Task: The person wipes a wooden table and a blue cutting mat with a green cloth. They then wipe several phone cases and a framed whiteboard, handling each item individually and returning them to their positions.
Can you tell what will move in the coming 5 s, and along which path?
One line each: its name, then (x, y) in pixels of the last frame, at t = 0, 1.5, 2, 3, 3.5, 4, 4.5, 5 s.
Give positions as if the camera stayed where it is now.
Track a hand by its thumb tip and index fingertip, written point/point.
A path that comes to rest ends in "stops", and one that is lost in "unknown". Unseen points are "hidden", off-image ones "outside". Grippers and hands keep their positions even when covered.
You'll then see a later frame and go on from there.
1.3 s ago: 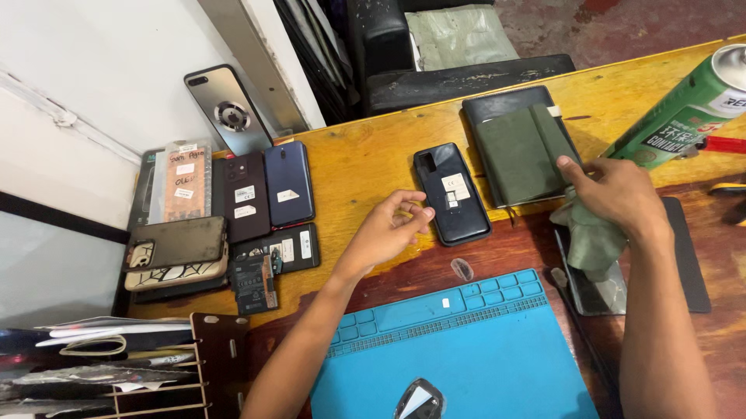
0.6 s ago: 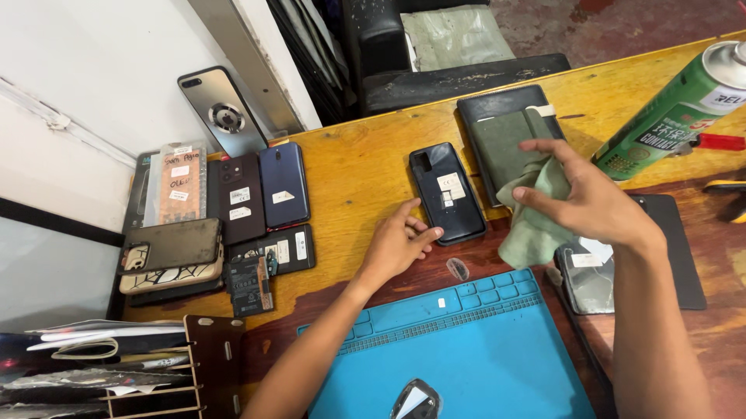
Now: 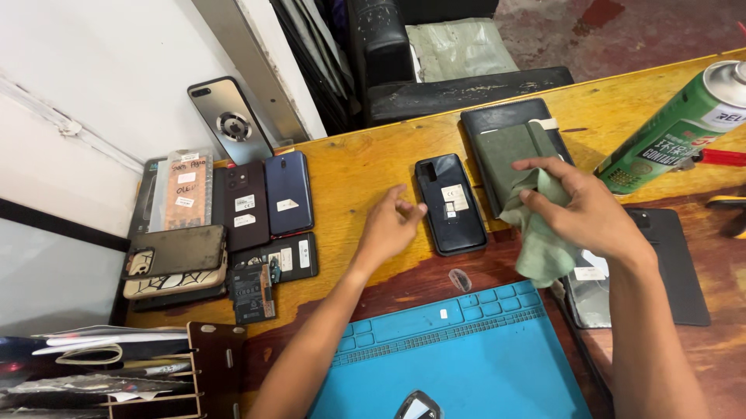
green cloth: (541, 233) (586, 186) (564, 194) (357, 185) (444, 284) (356, 140) (437, 253) (348, 135)
black phone with white stickers: (450, 204) (481, 239) (534, 363) (526, 343) stops
green notebook with elastic band: (519, 157) (519, 157) (519, 157) (534, 163) (530, 164) (531, 160) (548, 163) (548, 163)
left hand: (425, 206)/(402, 181) (463, 223)/(434, 186) (520, 350)/(479, 290) (356, 197)/(373, 165) (426, 299)/(434, 300) (365, 134)/(374, 116) (453, 281)/(455, 245) (348, 133)/(356, 121)
right hand: (522, 198)/(515, 168) (624, 132)/(610, 138) (605, 152)/(594, 133) (448, 170)/(449, 143) (451, 170)/(454, 139) (473, 168)/(489, 128) (488, 164)/(505, 126) (489, 167)/(509, 130)

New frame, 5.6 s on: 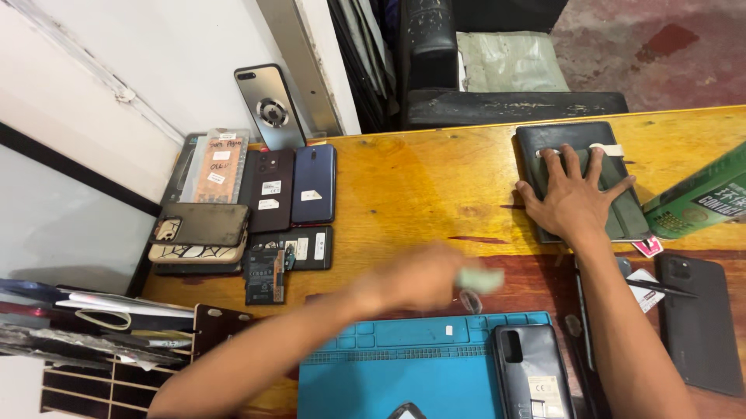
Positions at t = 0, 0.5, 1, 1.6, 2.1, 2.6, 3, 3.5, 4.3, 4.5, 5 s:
green cloth: (477, 279) (427, 159) (497, 243) (474, 211) (428, 218) (405, 129) (446, 191) (456, 184) (497, 269) (456, 256) (480, 137)
left hand: (446, 289)/(475, 281) (446, 170)/(451, 151) (475, 252)/(514, 229) (476, 241)/(501, 221) (424, 200)/(416, 142) (399, 130)/(403, 119) (452, 220)/(465, 208) (462, 180)/(457, 153) (457, 308)/(512, 313) (461, 250)/(457, 250) (516, 167)/(524, 146)
right hand: (520, 186)/(549, 151) (522, 183)/(548, 150) (523, 183)/(548, 151) (525, 183)/(547, 153) (525, 181)/(545, 152) (522, 182)/(543, 151) (521, 193)/(544, 152) (538, 190)/(561, 151) (538, 188)/(561, 150) (537, 188)/(560, 150) (546, 175)/(563, 151)

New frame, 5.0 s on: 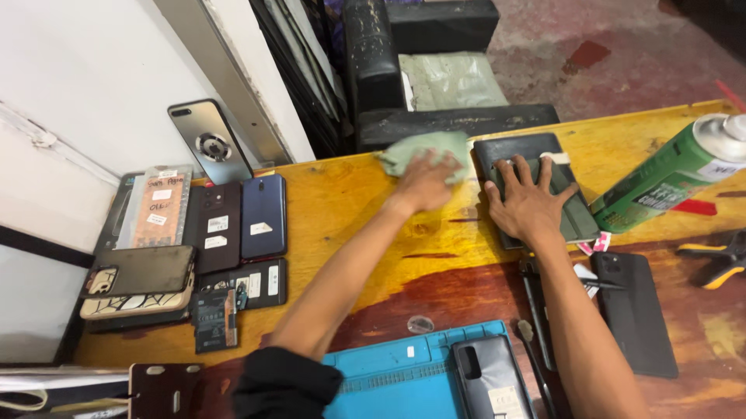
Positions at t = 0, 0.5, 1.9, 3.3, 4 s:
green cloth: (427, 155) (457, 276) (358, 331) (286, 348) (274, 417)
blue silicone mat: (394, 384) (394, 384) (394, 384) (394, 384) outside
left hand: (462, 182)/(467, 161) (446, 328)/(465, 317) (337, 345)/(346, 340) (273, 360)/(271, 344) outside
right hand: (490, 186)/(503, 163) (490, 186)/(501, 162) (497, 183)/(507, 160) (452, 210)/(467, 176) (482, 379)/(478, 316)

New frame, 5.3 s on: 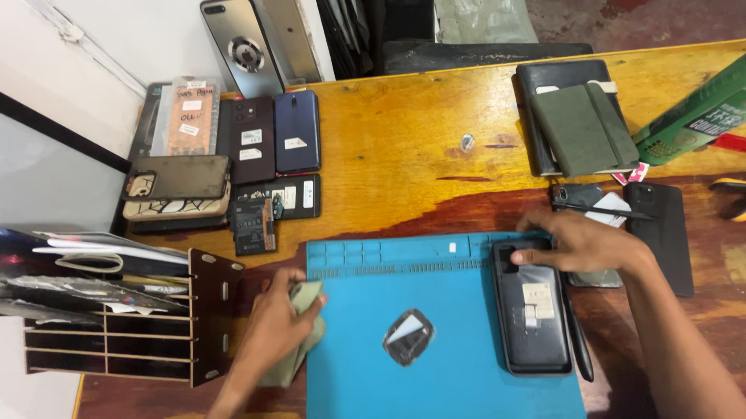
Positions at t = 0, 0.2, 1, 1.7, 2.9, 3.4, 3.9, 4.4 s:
green cloth: (301, 326) (305, 299) (327, 161) (400, 245) (420, 357) (388, 275) (412, 327) (453, 296)
black phone with white stickers: (532, 306) (529, 277) (504, 133) stops
blue silicone mat: (441, 329) (437, 300) (431, 158) stops
left hand: (323, 298)/(305, 278) (324, 269)/(309, 246) (332, 129)/(324, 115) (400, 202)/(414, 206) (352, 408)/(375, 392) (340, 294)/(362, 270) (359, 353)/(394, 344) (402, 308)/(422, 292)
right hand: (511, 263)/(518, 238) (513, 235)/(520, 209) (480, 83)/(489, 61) (437, 255)/(436, 192) (412, 413)/(385, 378) (398, 280)/(359, 264) (418, 351)/(394, 334) (476, 318)/(452, 285)

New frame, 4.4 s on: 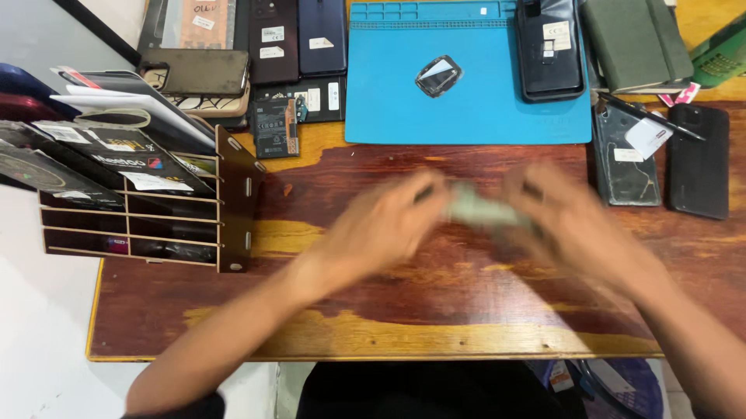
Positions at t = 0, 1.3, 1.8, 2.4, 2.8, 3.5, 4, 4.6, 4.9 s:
green cloth: (480, 209) (548, 135) (545, 342) (545, 145) (567, 269) (574, 171) (402, 155) (391, 177) (554, 186)
left hand: (427, 219)/(451, 202) (493, 160)/(523, 145) (488, 375)/(515, 373) (512, 175)/(533, 162) (519, 297)/(548, 286) (473, 170)/(545, 142) (378, 152)/(398, 110) (341, 185)/(350, 136) (310, 190)/(354, 137)
right hand: (501, 234)/(479, 201) (553, 170)/(527, 137) (580, 391)/(538, 357) (558, 182)/(533, 153) (594, 325)/(561, 279) (548, 192)/(580, 175) (373, 190)/(377, 160) (396, 220)/(381, 193) (533, 228)/(540, 192)

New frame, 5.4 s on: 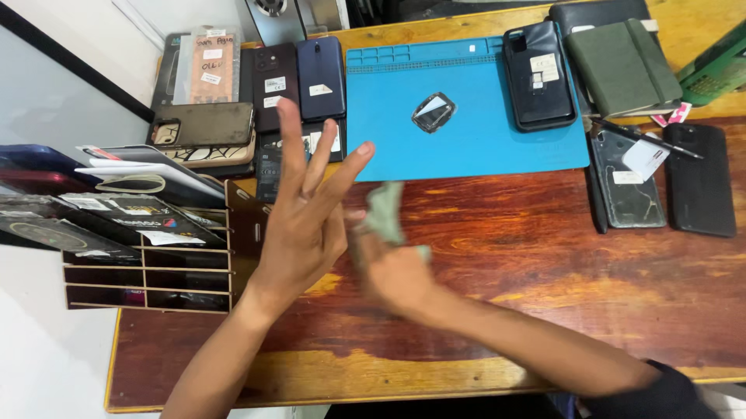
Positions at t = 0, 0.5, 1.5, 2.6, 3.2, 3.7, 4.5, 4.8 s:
green cloth: (386, 216) (383, 275) (324, 335) (308, 202) (354, 370) (292, 274) (423, 223) (554, 203)
wooden slotted organizer with phone cases: (152, 239) (152, 239) (152, 239) (152, 239) (152, 239) (157, 237) (288, 210) (434, 181)
left hand: (332, 198)/(368, 158) (341, 230)/(367, 171) (353, 251)/(390, 194) (227, 311)/(57, 282) (217, 311)/(48, 274) (212, 307)/(52, 262) (324, 294)/(196, 242) (421, 262)/(346, 201)
right hand: (366, 268)/(368, 238) (415, 315)/(385, 290) (307, 379)/(285, 360) (325, 238)/(312, 203) (396, 400)/(365, 382) (286, 309)/(277, 171) (427, 286)/(409, 134) (534, 261)/(521, 119)

